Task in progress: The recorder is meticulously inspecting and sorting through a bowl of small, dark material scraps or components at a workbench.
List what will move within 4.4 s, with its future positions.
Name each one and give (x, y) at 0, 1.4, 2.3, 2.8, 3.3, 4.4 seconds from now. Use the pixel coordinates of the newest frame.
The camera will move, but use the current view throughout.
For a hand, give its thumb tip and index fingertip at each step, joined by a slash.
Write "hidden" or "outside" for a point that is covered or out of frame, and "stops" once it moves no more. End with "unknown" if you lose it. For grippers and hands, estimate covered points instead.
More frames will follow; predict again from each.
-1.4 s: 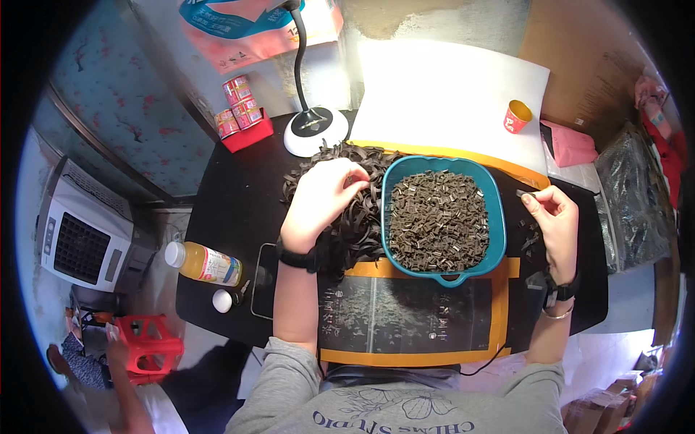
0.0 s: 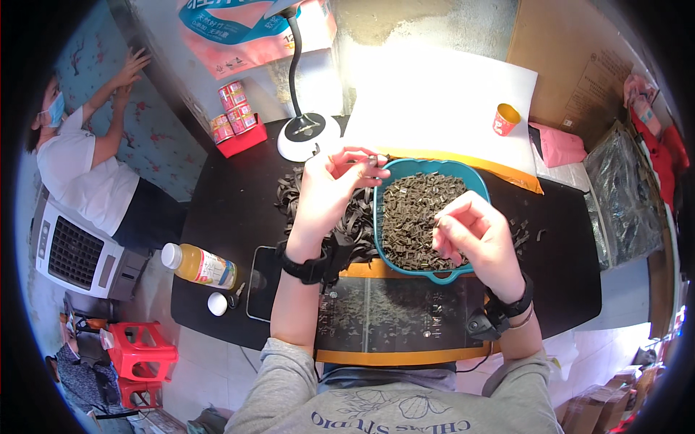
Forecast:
short dark fabric strap: (367, 162) (407, 226) (408, 243) (407, 242) (396, 246) (399, 246)
small dark buckle: (438, 222) (429, 230) (419, 235) (415, 241) (405, 246) (409, 246)
left hand: (370, 162)/(376, 157) (404, 232)/(400, 199) (408, 239)/(412, 223) (404, 259)/(403, 250) (398, 257)/(390, 248) (395, 258)/(393, 245)
right hand: (444, 222)/(441, 219) (423, 245)/(430, 212) (410, 245)/(414, 221) (409, 254)/(414, 228) (403, 256)/(404, 231) (405, 260)/(405, 228)

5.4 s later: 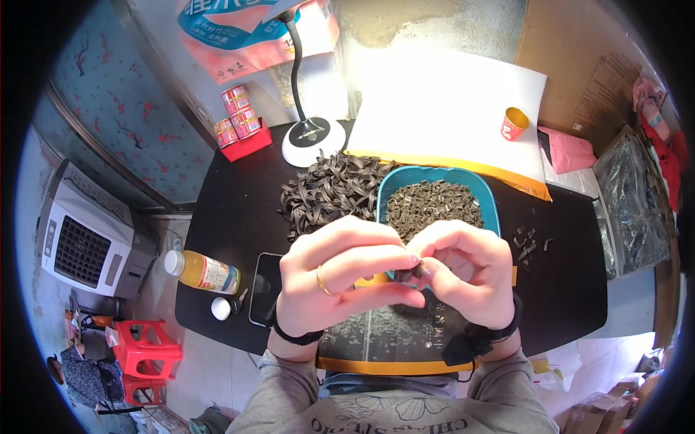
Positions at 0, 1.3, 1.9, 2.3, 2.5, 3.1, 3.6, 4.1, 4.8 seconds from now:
short dark fabric strap: (406, 273) (398, 258) (391, 255) (492, 202) (530, 225) hidden hidden hidden hidden
small dark buckle: (417, 270) (390, 262) (387, 257) hidden hidden hidden hidden hidden hidden
short dark fabric strap: hidden hidden hidden hidden hidden (365, 182) (375, 169) (383, 204) (402, 219)
small dark buckle: hidden hidden hidden hidden hidden hidden (440, 233) (439, 202) (435, 221)
left hand: (410, 277)/(409, 251) (398, 260)/(401, 239) (401, 257)/(399, 237) (347, 205)/(345, 197) (351, 200)/(347, 195) (365, 185)/(363, 179) (368, 166)/(372, 156) (385, 206)/(396, 191) (394, 221)/(399, 218)
right hand: (418, 269)/(414, 253) (411, 257)/(391, 242) (403, 253)/(404, 250) (498, 209)/(502, 210) (532, 223)/(538, 221) (427, 260)/(428, 251) (448, 236)/(438, 231) (438, 213)/(429, 192) (443, 233)/(431, 206)

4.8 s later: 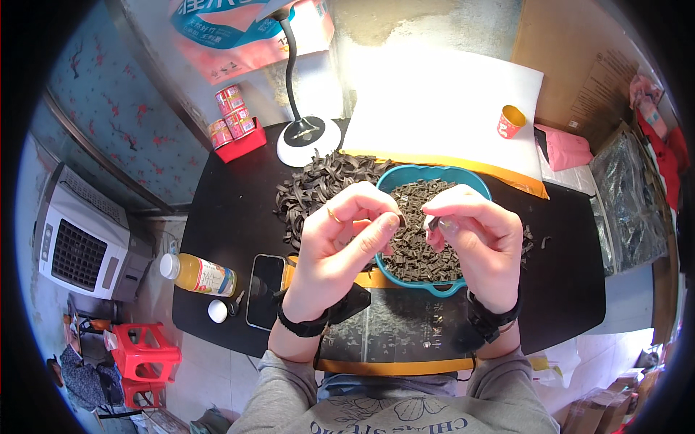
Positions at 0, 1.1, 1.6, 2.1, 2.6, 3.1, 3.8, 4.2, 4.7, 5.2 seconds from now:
short dark fabric strap: (400, 220) (411, 243) (416, 250) (419, 254) (414, 282) (410, 255) (415, 258) (415, 249) (419, 249) (405, 253)
small dark buckle: (433, 222) (419, 243) (429, 247) (406, 237) (422, 259) (419, 256) (419, 258) (404, 251) (405, 255) hidden
left hand: (392, 222)/(397, 219) (409, 249)/(407, 243) (407, 256)/(403, 242) (409, 253)/(415, 220) (409, 276)/(419, 263) (404, 267)/(396, 252) (406, 271)/(406, 248) (403, 262)/(405, 239) stops
right hand: (441, 234)/(429, 207) (421, 253)/(421, 231) (416, 258)/(424, 232) (412, 261)/(413, 234) (419, 269)/(419, 245) (419, 266)/(422, 242) (424, 264)/(415, 245) (433, 255)/(448, 227) (444, 245)/(434, 230) (417, 256)/(403, 245)

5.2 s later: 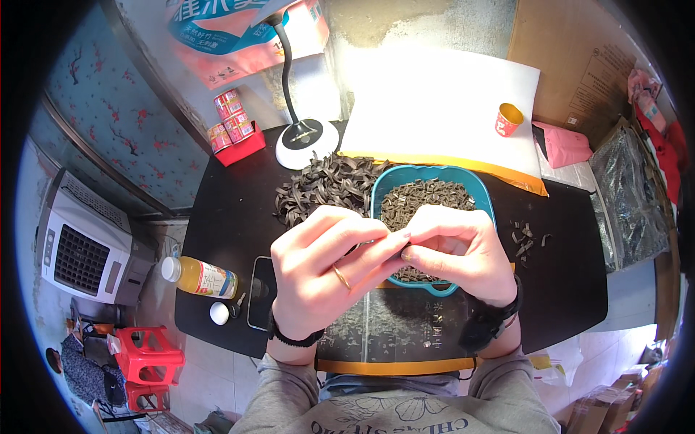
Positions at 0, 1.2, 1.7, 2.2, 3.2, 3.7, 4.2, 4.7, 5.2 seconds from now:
short dark fabric strap: hidden hidden (361, 168) (379, 171) (417, 236) (421, 248) (421, 245) (391, 233) (377, 227)
small dark buckle: hidden hidden hidden (419, 244) (435, 236) (431, 248) (427, 245) (402, 235) hidden
left hand: (396, 264)/(402, 234) (355, 193)/(354, 187) (359, 174)/(357, 167) (372, 181)/(371, 166) (389, 246)/(405, 232) (395, 253)/(412, 244) (389, 248)/(413, 238) (365, 229)/(382, 224) (371, 221)/(374, 212)
right hand: (411, 255)/(398, 245) (469, 230)/(472, 219) (417, 254)/(418, 245) (423, 245)/(420, 242) (443, 232)/(421, 215) (442, 237)/(438, 211) (432, 238)/(434, 213) (410, 228)/(419, 204) (396, 200)/(404, 188)

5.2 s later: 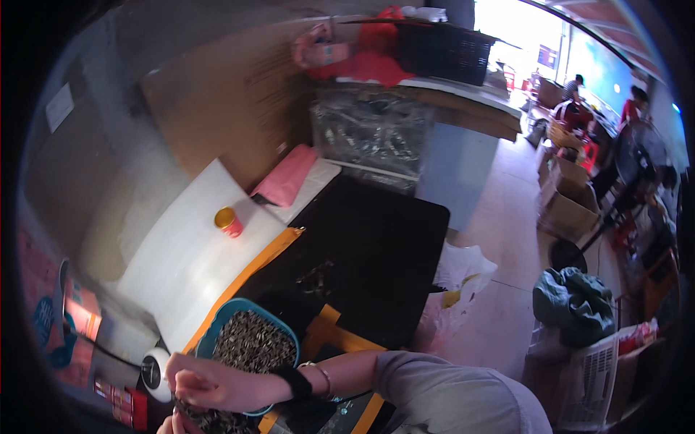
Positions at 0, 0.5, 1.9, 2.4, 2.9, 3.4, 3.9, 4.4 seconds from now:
short dark fabric strap: (192, 415) (190, 415) outside (206, 432) (205, 425) (203, 423) (222, 429) (222, 417)
small dark buckle: hidden hidden hidden (208, 423) (207, 424) (204, 422) (223, 428) (221, 422)
left hand: (187, 414)/(183, 409) (191, 415)/(185, 407) outside outside (209, 432)/outside (208, 430)/(204, 430) (229, 430)/(202, 421) (232, 428)/(208, 422)
right hand: (180, 397)/(175, 388) (192, 412)/(182, 400) (205, 429)/(188, 419) (218, 422)/(197, 419) (213, 419)/(195, 420) (214, 420)/(196, 415) (225, 424)/(216, 422) (227, 411)/(220, 411)

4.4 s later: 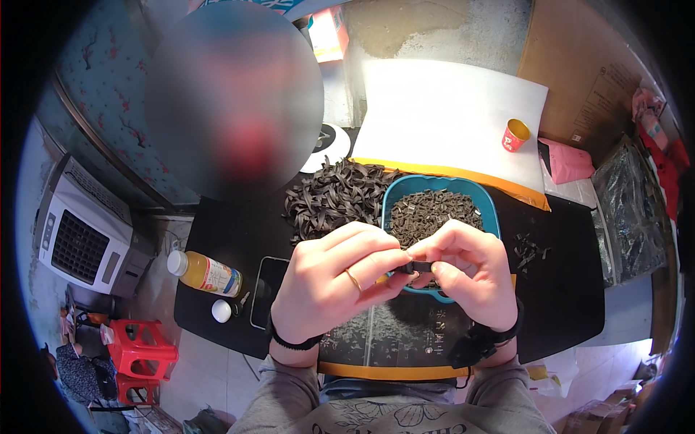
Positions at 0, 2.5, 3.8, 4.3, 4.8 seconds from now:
right hand: (432, 269)/(426, 260) (542, 354)/(537, 344) (456, 267)/(450, 256) (434, 260)/(430, 256) (460, 227)/(446, 218)

